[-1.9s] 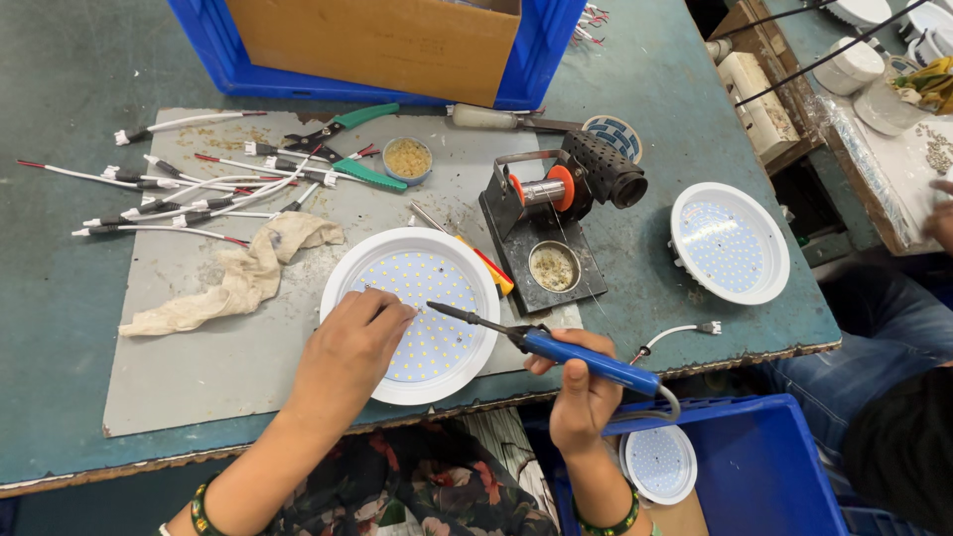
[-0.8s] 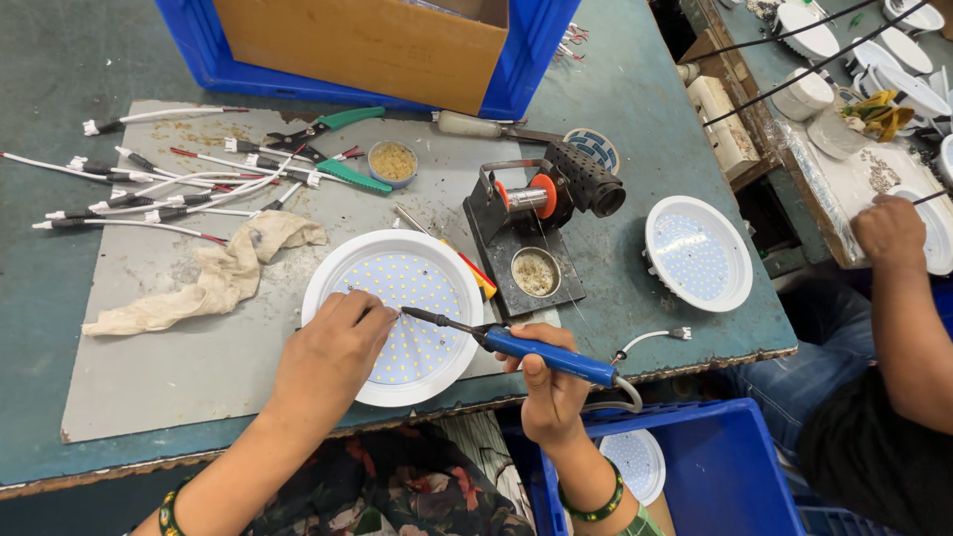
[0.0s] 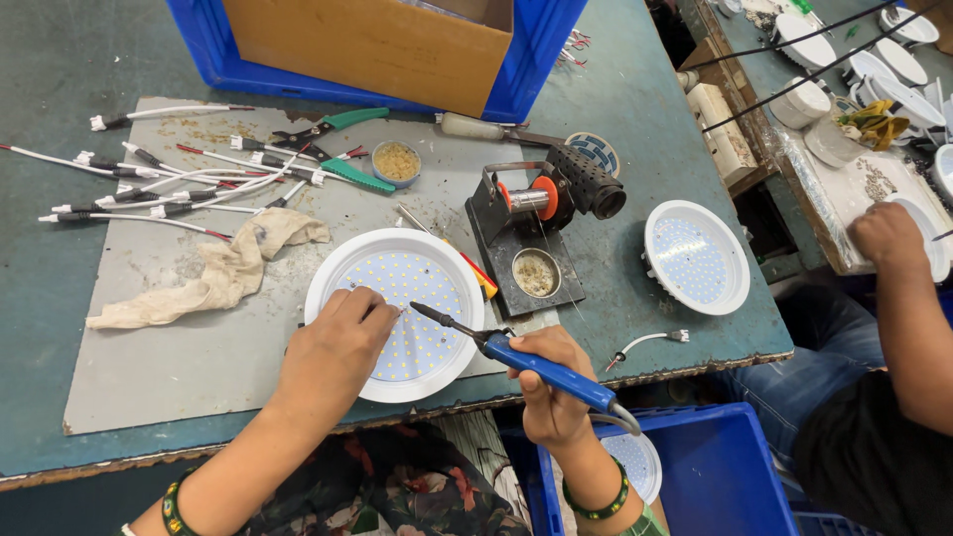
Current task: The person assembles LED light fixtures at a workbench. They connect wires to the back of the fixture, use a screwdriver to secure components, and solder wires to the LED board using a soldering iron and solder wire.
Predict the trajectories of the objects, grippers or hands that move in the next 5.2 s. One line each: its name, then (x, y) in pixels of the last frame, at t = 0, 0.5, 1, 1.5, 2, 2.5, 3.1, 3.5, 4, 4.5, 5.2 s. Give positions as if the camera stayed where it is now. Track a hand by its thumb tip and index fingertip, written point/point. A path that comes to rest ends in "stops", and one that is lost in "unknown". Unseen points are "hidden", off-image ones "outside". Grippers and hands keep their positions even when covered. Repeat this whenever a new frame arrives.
blue soldering iron: (524, 360) (653, 359) (719, 364) (709, 362) (725, 333) (689, 233) (658, 213) (630, 228) stops
round white LED fixture: (395, 314) (395, 314) (395, 314) (395, 314) (395, 314) (395, 314) (395, 314) (395, 314) (395, 314) (385, 318) (377, 328)
left hand: (380, 332)/(393, 313) (362, 326)/(369, 312) (346, 303)/(349, 292) (348, 304)/(348, 294) (363, 314)/(363, 302) (357, 309)/(356, 296) (355, 315)/(354, 299) (373, 324)/(372, 315) (381, 321)/(376, 315) (380, 313)/(368, 309) (346, 409)/(372, 390)
right hand: (519, 373)/(517, 343) (536, 370)/(533, 342) (634, 368)/(609, 339) (629, 366)/(604, 339) (709, 359)/(695, 325) (638, 245)/(641, 219) (608, 233)/(627, 209) (500, 336)/(504, 316) (419, 372)/(444, 312) (422, 373)/(441, 320) (455, 364)/(476, 326)

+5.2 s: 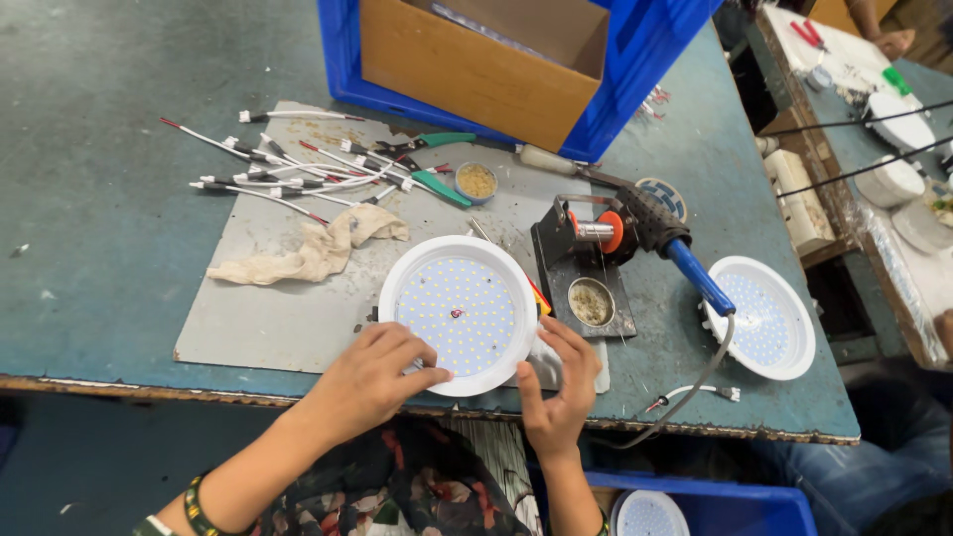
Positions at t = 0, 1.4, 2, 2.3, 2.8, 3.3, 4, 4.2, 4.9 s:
round white LED fixture: (457, 314) hidden hidden hidden hidden hidden hidden hidden outside
round white LED fixture: outside outside outside (756, 298) (785, 289) (589, 371) (252, 264) (253, 267) (226, 280)
left hand: (418, 382)/(443, 369) (336, 298)/(328, 272) (378, 320)/(378, 286) (373, 322)/(375, 293) (392, 326)/(396, 299) (423, 416)/(394, 308) (204, 289)/(196, 261) (207, 294)/(198, 265) (219, 303)/(206, 275)
right hand: (518, 360)/(542, 330) (542, 390)/(557, 381) (733, 412)/(753, 408) (733, 333)/(778, 327) (833, 336)/(838, 341) (727, 399)/(695, 391) unknown

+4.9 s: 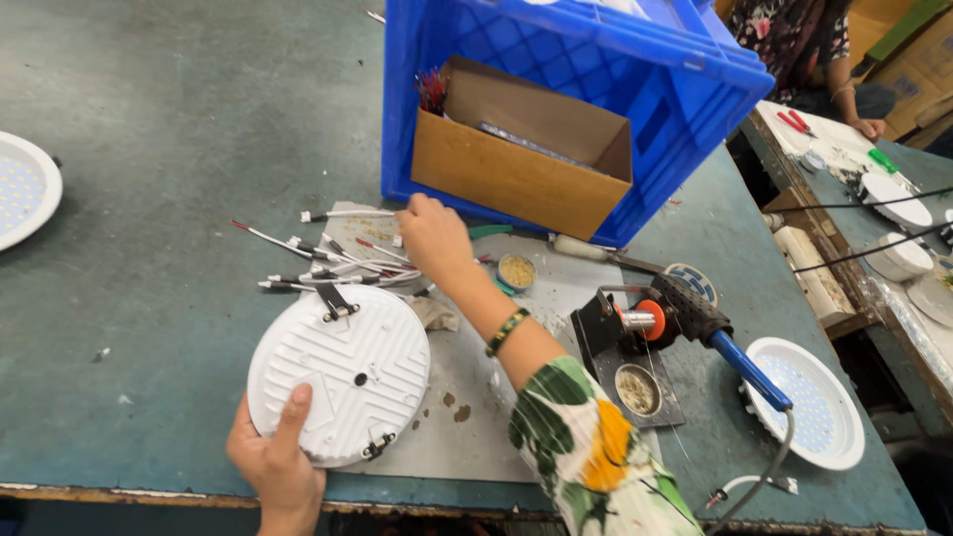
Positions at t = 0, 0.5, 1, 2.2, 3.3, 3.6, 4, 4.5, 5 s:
round white LED fixture: (340, 375) (342, 372) (346, 374) (342, 374) (355, 376) (345, 374) (361, 362) (438, 403) (464, 436)
white wire with connector: (360, 213) (348, 175) (550, 334) (517, 464) (358, 195) stops
white wire with connector: hidden hidden hidden hidden hidden (439, 248) (535, 325) (567, 501) (541, 502)
left hand: (303, 391)/(287, 363) (307, 387)/(292, 362) (310, 380)/(298, 359) (305, 378)/(293, 360) (320, 380)/(307, 357) (336, 383)/(320, 364) (395, 376)/(375, 351) (393, 417)/(374, 383) (435, 456)/(414, 441)
right hand: (402, 232)/(397, 223) (370, 200)/(359, 182) (539, 350)/(525, 342) (507, 438)/(515, 445) (435, 266)/(430, 262) (448, 252)/(450, 245) (546, 319)/(539, 317) (555, 464)/(539, 439) (517, 486)/(513, 478)

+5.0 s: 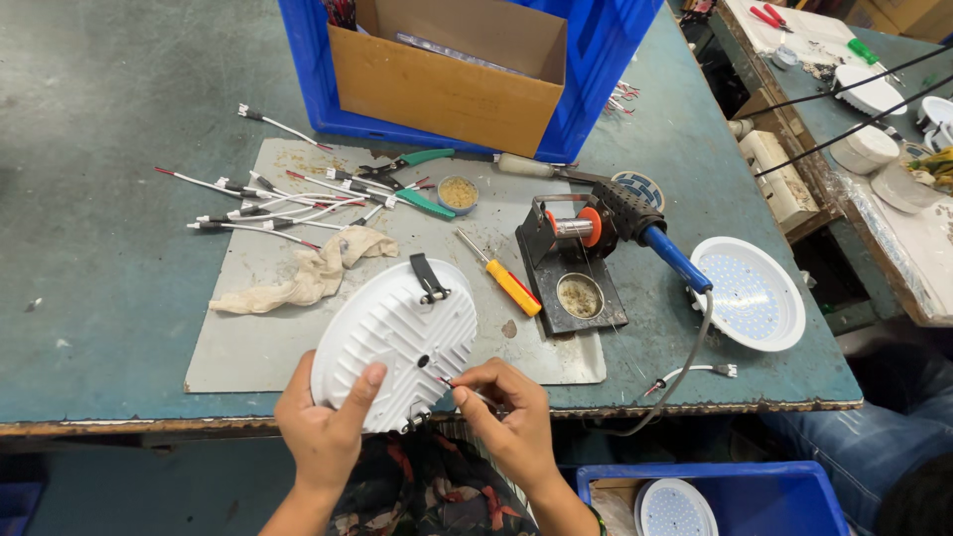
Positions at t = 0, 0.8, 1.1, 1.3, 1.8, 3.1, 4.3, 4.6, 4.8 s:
round white LED fixture: (396, 345) (413, 355) (419, 359) (425, 367) (472, 379) (460, 386) (443, 398) (411, 365) (400, 374)
white wire with connector: (484, 405) (485, 428) (485, 418) (478, 406) hidden hidden (499, 454) hidden hidden
left hand: (373, 368)/(357, 359) (403, 388)/(377, 379) (414, 397)/(383, 379) (426, 407)/(395, 394) (449, 449)/(428, 429) (438, 457)/(438, 436) (410, 457)/(423, 433) (365, 431)/(378, 406) (365, 432)/(379, 410)
right hand: (460, 392)/(456, 386) (460, 392)/(465, 386) (462, 393)/(468, 386) (461, 393)/(470, 389) (493, 409)/(505, 372) (488, 423)/(488, 395) (480, 423)/(467, 412) (468, 412)/(477, 392) (455, 427)/(459, 407)

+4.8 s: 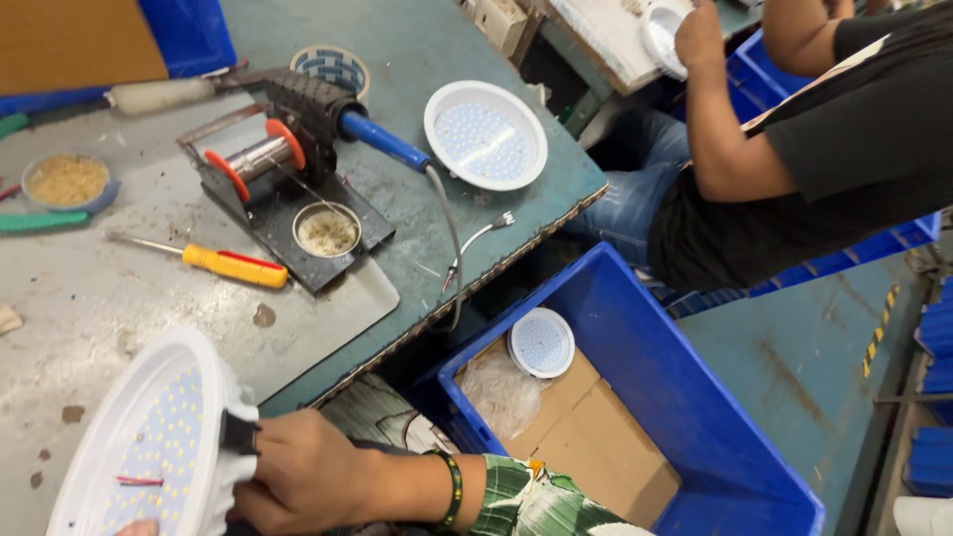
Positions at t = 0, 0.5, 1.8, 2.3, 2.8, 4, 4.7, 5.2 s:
round white LED fixture: (152, 454) (199, 458) (114, 428) stops
left hand: (171, 523)/(172, 491) outside/(209, 526) outside outside outside (128, 482)/(106, 473) (5, 435)/outside (73, 445)/(63, 423)
right hand: (237, 493)/(225, 471) (257, 465)/(232, 430) (298, 359)/(287, 363) (312, 343)/(297, 353) (295, 341)/(288, 353) (292, 382)/(300, 393) (250, 362)/(253, 363) (218, 399)/(189, 396)

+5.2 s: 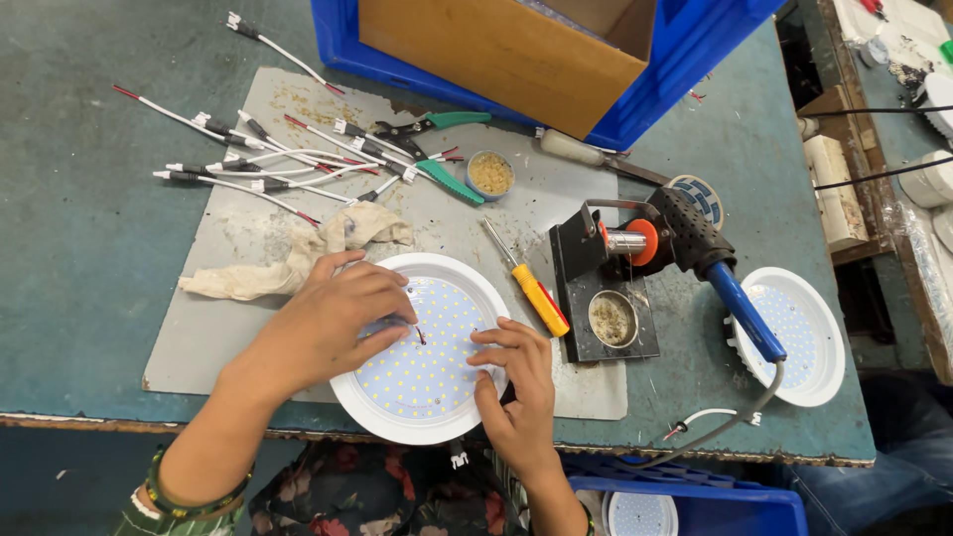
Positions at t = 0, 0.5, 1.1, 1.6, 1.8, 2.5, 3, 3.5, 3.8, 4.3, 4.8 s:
left hand: (402, 341)/(406, 323) (413, 343)/(421, 331) (425, 357)/(447, 312) (427, 360)/(446, 296) (424, 356)/(442, 310) (425, 346)/(430, 332) (404, 343)/(410, 336) (405, 379)/(407, 353) (417, 365)/(416, 348) (412, 361)/(411, 342) (404, 346)/(408, 335)
right hand: (483, 375)/(475, 362) (488, 392)/(471, 388) (449, 376)/(451, 348) (450, 367)/(444, 344) (444, 367)/(445, 346) (443, 364)/(455, 352) (437, 371)/(440, 342) (440, 376)/(449, 347) (432, 379)/(445, 356) (430, 378)/(439, 346) (431, 371)/(435, 341)

